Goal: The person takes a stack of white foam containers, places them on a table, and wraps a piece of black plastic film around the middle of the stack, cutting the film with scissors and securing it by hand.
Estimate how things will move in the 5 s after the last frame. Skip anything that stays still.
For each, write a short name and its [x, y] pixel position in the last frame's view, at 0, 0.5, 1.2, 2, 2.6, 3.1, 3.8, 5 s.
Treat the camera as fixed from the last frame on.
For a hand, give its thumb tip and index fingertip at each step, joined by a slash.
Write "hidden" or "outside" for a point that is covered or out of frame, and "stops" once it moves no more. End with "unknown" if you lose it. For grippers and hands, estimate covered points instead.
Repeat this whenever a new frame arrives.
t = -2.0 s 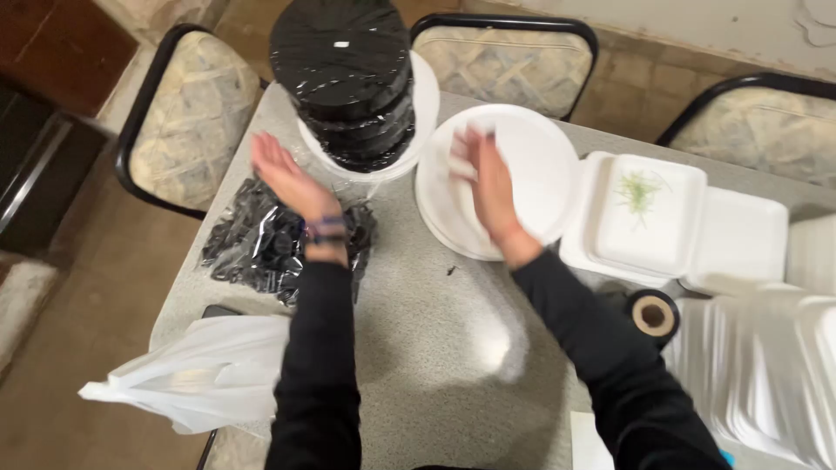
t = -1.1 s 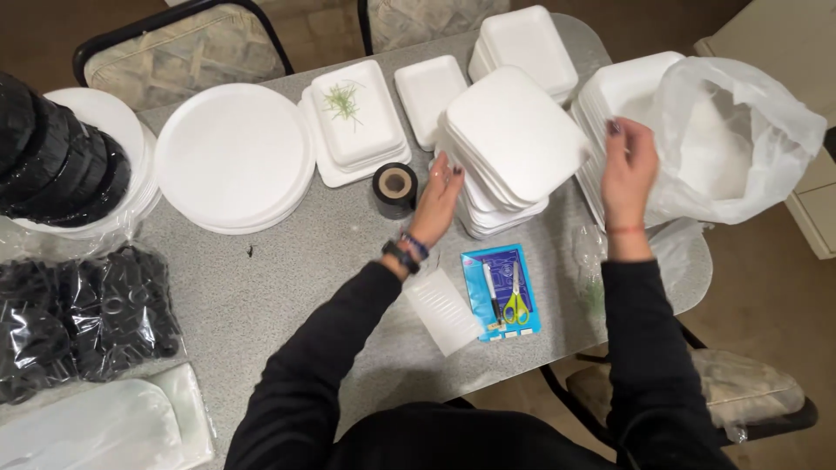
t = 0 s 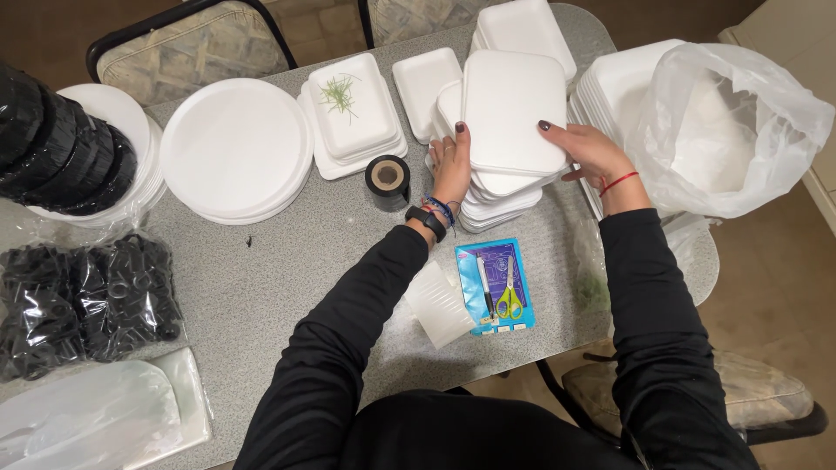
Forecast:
stack of white foam trays: [515, 117] [530, 104] [547, 119] [449, 198] [283, 309] [351, 299] [364, 299] [344, 302]
white paper sheet: [439, 305] [439, 305] [439, 305] [439, 305] [456, 284] [500, 276] [477, 289] [477, 289]
blue packet: [495, 285] [495, 285] [495, 285] [495, 285] [510, 276] [545, 271] stops
yellow-green scissors: [509, 295] [509, 295] [509, 295] [509, 295] [529, 287] [564, 283] [560, 287] [560, 287]
black and white pen: [486, 285] [486, 285] [486, 285] [502, 276] [511, 271] [555, 270] stops
left hand: [458, 126]/[454, 137] [478, 137]/[450, 113] [476, 163]/[466, 149] [415, 222]/[381, 173] [246, 328]/[272, 311] [313, 307]/[323, 291] [347, 312]/[336, 287] [366, 315]/[314, 272]
right hand: [544, 124]/[550, 138] [552, 135]/[547, 111] [564, 138]/[559, 131] [471, 251]/[477, 196] [454, 307]/[462, 276] [468, 286]/[478, 260] [358, 317]/[379, 264] [451, 217]/[452, 216]

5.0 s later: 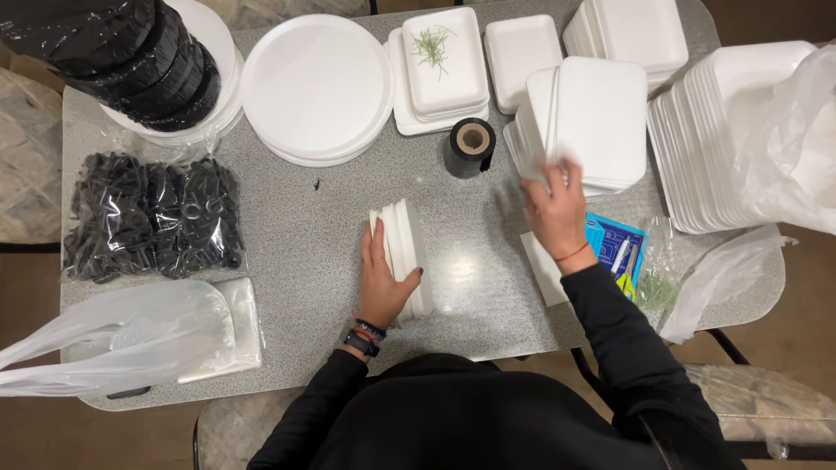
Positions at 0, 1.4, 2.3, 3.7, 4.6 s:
stack of white foam trays: [397, 255] [418, 251] [423, 250] stops
left hand: [418, 271]/[375, 219] [427, 271]/[417, 232] stops
right hand: [524, 186]/[525, 184] [442, 247]/[440, 221] [446, 248]/[442, 224] [426, 258]/[443, 228] [426, 256]/[442, 230]

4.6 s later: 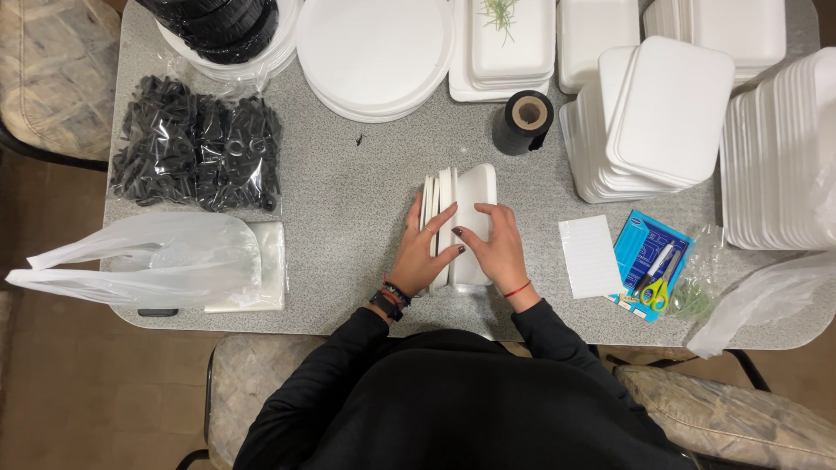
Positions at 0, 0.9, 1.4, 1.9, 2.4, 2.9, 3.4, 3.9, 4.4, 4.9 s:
left hand: [460, 251]/[454, 206] [466, 257]/[453, 204] [442, 238]/[448, 205] [439, 237]/[444, 201] [442, 238]/[445, 202] [444, 239]/[446, 203] [445, 239]/[446, 204] [445, 240]/[447, 203] [447, 240]/[446, 204] [452, 245]/[446, 204]
right hand: [460, 231]/[479, 207] [457, 232]/[472, 210] [477, 229]/[471, 208] [454, 233]/[471, 211] [461, 229]/[472, 201] [451, 230]/[469, 205] [460, 232]/[473, 203] [452, 230]/[468, 205] [473, 227]/[471, 198] [458, 231]/[473, 200]

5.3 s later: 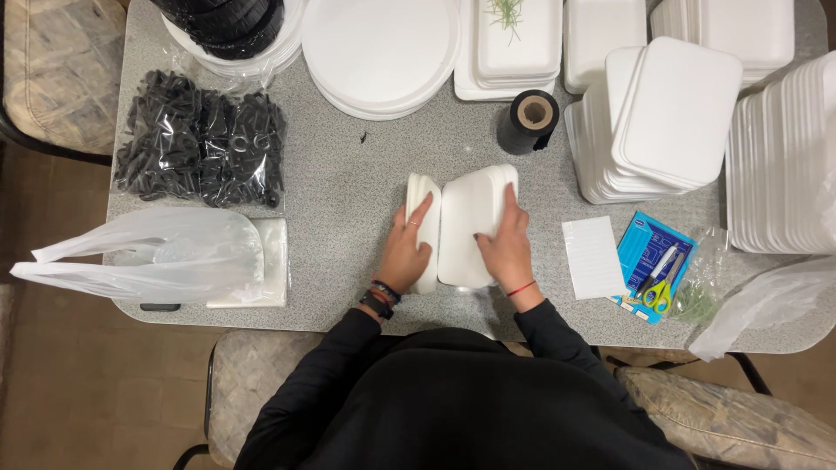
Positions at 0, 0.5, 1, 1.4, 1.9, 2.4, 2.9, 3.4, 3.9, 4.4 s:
stack of white foam trays: [475, 226] [438, 235] [438, 236] [437, 237] [437, 237] [442, 239] [454, 239] [477, 230] [476, 232] [466, 215]
small stack of white foam trays: [422, 232] [345, 200] [462, 218] [691, 103] [698, 95] [702, 108] stops
left hand: [420, 244]/[426, 190] [325, 225]/[267, 177] [431, 232]/[405, 174] [459, 227]/[439, 168] [399, 251]/[382, 216] [419, 254]/[408, 233] [432, 243]/[422, 228] [448, 247]/[437, 215] [451, 253]/[441, 226] [444, 230]/[421, 206]
right hand: [481, 235]/[516, 182] [454, 239]/[473, 203] [503, 218]/[494, 205] [720, 129]/[746, 103] [723, 124]/[754, 101] [464, 242]/[473, 230] [478, 247]/[481, 232] [492, 245]/[505, 211] [486, 243]/[498, 216] [493, 224]/[497, 206]

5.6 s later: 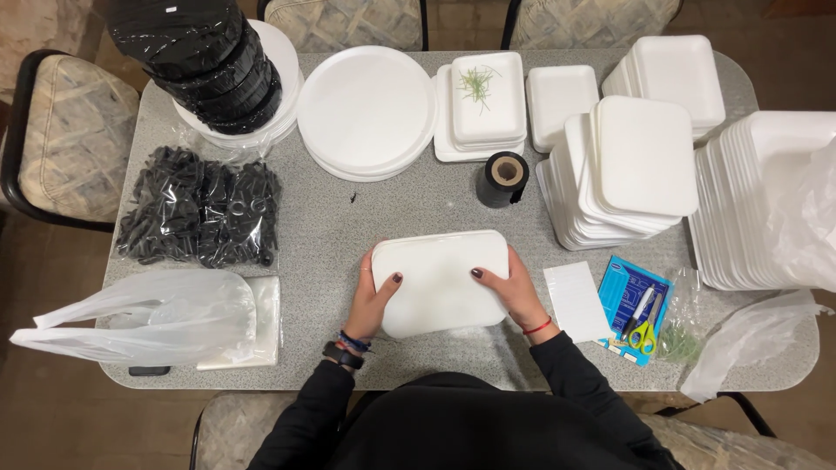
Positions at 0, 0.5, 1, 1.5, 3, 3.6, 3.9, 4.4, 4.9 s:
stack of white foam trays: [440, 282] [442, 283] [436, 288] [435, 260] [436, 293] [446, 285] stops
roll of black plastic film: [503, 179] [503, 179] [503, 179] [503, 179] [503, 179] [513, 179] [477, 232] [450, 239] [480, 242]
left hand: [395, 275]/[374, 240] [408, 300]/[401, 274] [401, 289]/[398, 274] [414, 297]/[411, 291] [419, 311]/[414, 303] [414, 289]/[379, 258] [443, 261]/[408, 218] [443, 257]/[422, 239] [444, 242]/[390, 193]
right hand: [476, 272]/[485, 244] [465, 294]/[477, 269] [476, 282]/[480, 265] [451, 278]/[464, 252] [495, 213]/[545, 182] [492, 199]/[540, 163] [484, 229]/[488, 195] [484, 260]/[469, 249] [498, 253]/[492, 228]

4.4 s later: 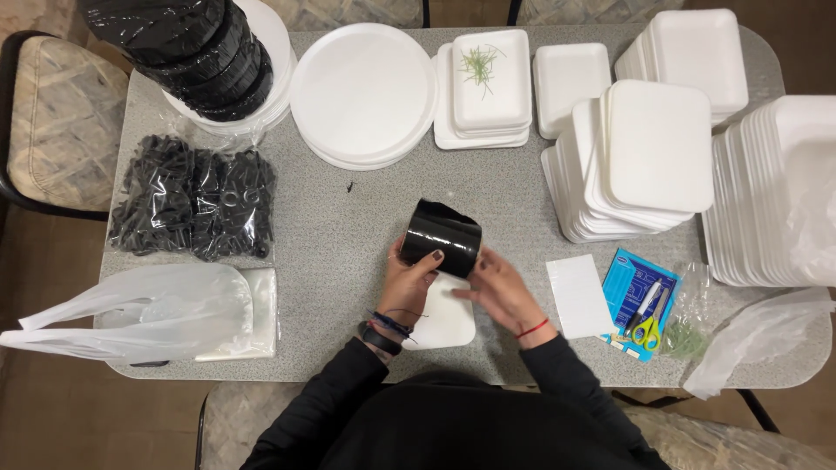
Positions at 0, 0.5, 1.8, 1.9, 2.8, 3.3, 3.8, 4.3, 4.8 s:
roll of black plastic film: [441, 239] [472, 246] [489, 253] [494, 258] [510, 267] [515, 277] [515, 254] [506, 195] [505, 187]
left hand: [436, 256]/[415, 234] [434, 244]/[378, 191] [459, 197]/[459, 197] [457, 195]/[456, 196] [359, 174]/[359, 173] [310, 191]/[309, 187] [235, 167]/[239, 170] [283, 168]/[288, 167] [304, 180]/[305, 178]
right hand: [478, 261]/[464, 246] [492, 255]/[488, 226] [532, 254]/[493, 230] [544, 260]/[494, 226] [562, 275]/[493, 247] [570, 280]/[498, 252] [533, 258]/[517, 246] [510, 188]/[512, 193] [503, 181]/[507, 178]

